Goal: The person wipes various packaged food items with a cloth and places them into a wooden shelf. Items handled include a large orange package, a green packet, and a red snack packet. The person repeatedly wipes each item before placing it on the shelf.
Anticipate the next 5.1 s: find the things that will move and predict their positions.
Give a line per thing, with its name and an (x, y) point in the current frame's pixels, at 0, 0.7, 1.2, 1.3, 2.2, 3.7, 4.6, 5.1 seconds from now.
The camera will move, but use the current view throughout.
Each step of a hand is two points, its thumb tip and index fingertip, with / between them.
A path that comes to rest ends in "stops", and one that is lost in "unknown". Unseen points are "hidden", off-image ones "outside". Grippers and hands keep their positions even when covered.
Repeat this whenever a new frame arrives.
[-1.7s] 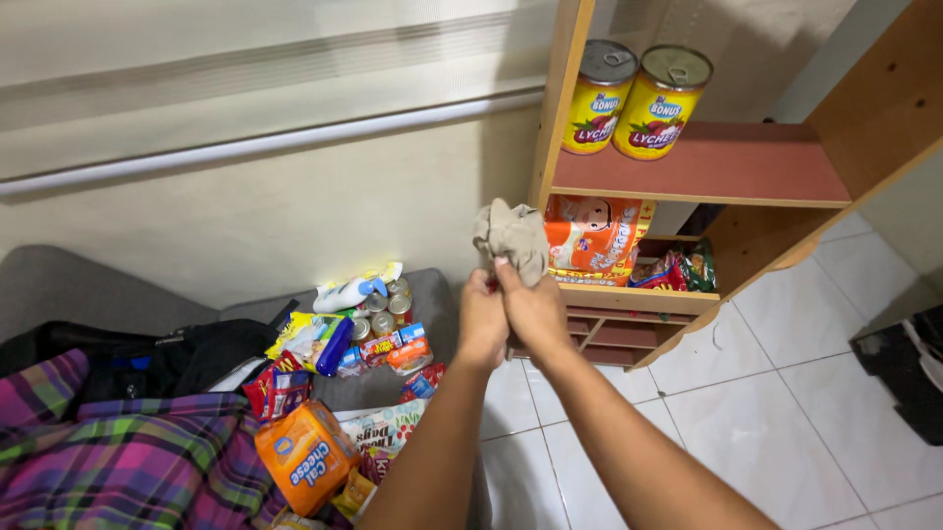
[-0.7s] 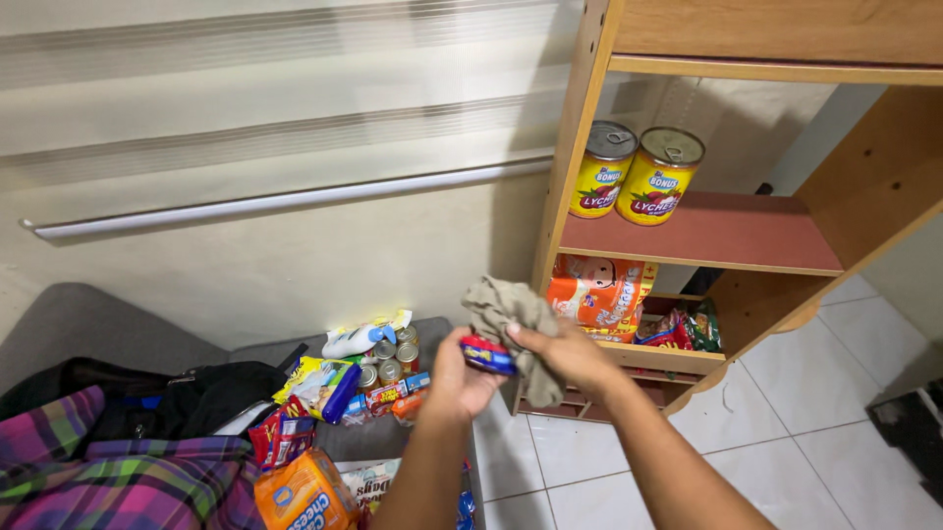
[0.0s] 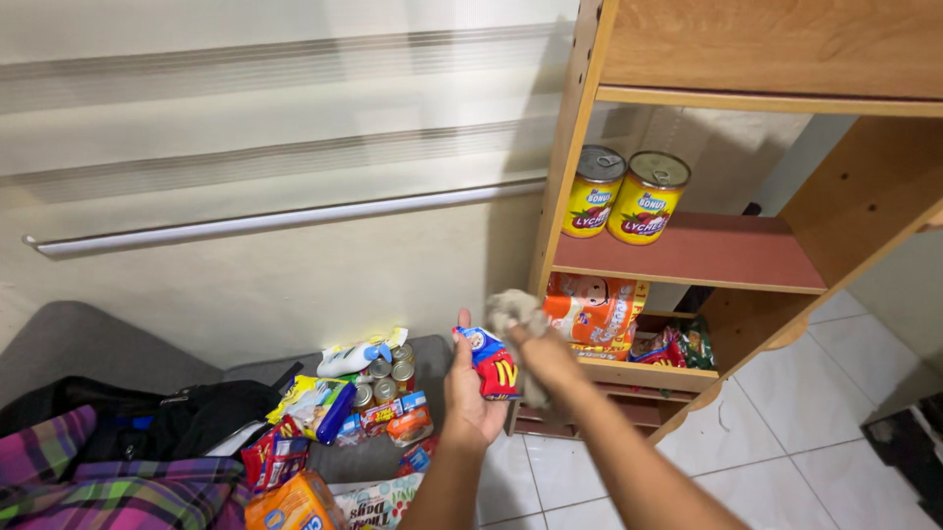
beige cloth: (519, 324) (546, 357) (542, 309) (523, 311) (590, 334) (524, 311) (547, 295) (546, 300)
red and blue Ho-Mi noodle packet: (491, 364) (510, 358) (498, 343) (494, 353) (532, 365) hidden (534, 349) (520, 349)
left hand: (458, 335)/(472, 315) (473, 321)/(489, 303) (527, 354)/(531, 344) (528, 357)/(534, 348) (524, 357)/(527, 357) (512, 345)/(519, 337) (539, 369)/(535, 331) (519, 355)/(522, 340)
right hand: (508, 323)/(518, 331) (544, 318)/(539, 332) (523, 332)/(536, 328) (513, 332)/(523, 323) (568, 328)/(571, 323) (500, 329)/(530, 313) (550, 297)/(565, 314) (550, 307)/(551, 319)

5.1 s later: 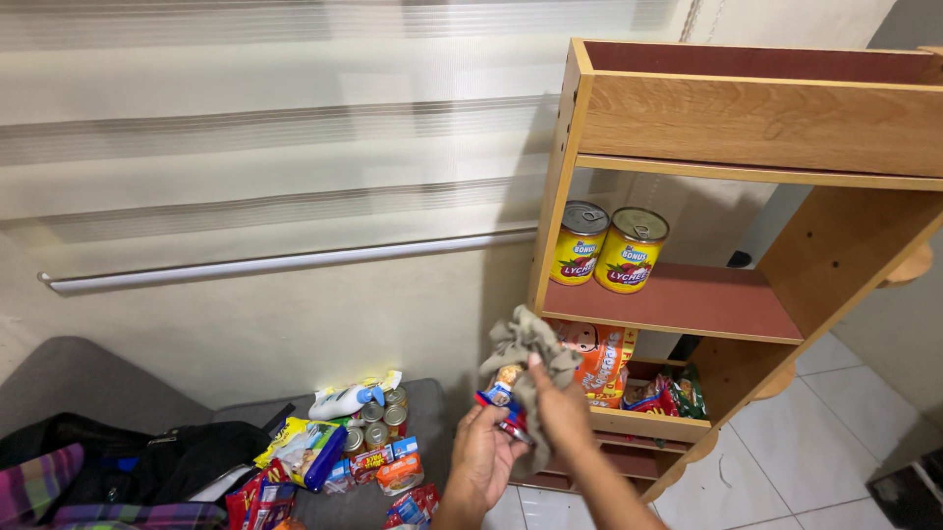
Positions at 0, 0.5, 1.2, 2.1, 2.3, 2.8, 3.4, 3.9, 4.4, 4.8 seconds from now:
beige cloth: (530, 353) (558, 345) (537, 409) (524, 373) (521, 398) (565, 400) (554, 355) (544, 380) (533, 373) (554, 416)
red and blue Ho-Mi noodle packet: (504, 400) (536, 421) (502, 398) (514, 464) (532, 477) (518, 426) (503, 420) (513, 411) (508, 415) (510, 399)
left hand: (503, 407)/(506, 392) (497, 394)/(532, 409) (500, 382)/(513, 382) (520, 429)/(520, 426) (540, 455)/(535, 445) (509, 411)/(488, 395) (516, 418)/(504, 401) (527, 423)/(516, 398) (525, 418)/(517, 399) (498, 386)/(503, 382)
right hand: (533, 360)/(535, 372) (548, 352)/(554, 345) (533, 376)/(518, 390) (510, 393)/(533, 375) (514, 398)/(532, 398) (550, 377)/(549, 374) (545, 361)/(558, 353) (529, 355)/(544, 380) (535, 359)/(536, 372) (573, 368)/(546, 352)

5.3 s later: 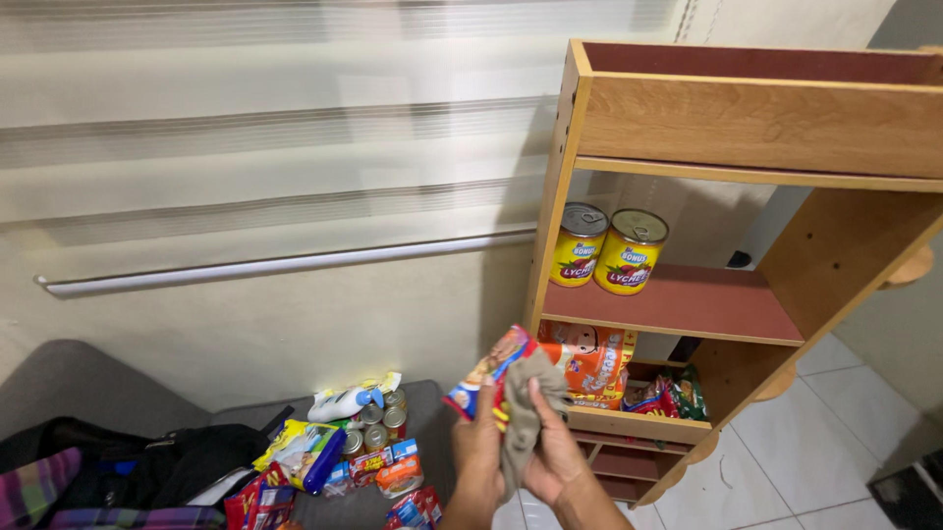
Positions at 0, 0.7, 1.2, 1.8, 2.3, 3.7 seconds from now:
beige cloth: (528, 409) (537, 419) (579, 455) (593, 439) (602, 429) (609, 416)
red and blue Ho-Mi noodle packet: (491, 377) (493, 383) (550, 406) (577, 412) (636, 411) (628, 396)
left hand: (485, 381)/(504, 387) (490, 390)/(501, 394) (535, 401)/(538, 404) (577, 411)/(571, 413) (611, 408)/(601, 413) (616, 428)/(613, 416)
right hand: (533, 384)/(496, 384) (519, 430)/(514, 415) (589, 408)/(560, 414) (612, 398)/(602, 408) (655, 411)/(648, 407) (625, 405)/(639, 406)

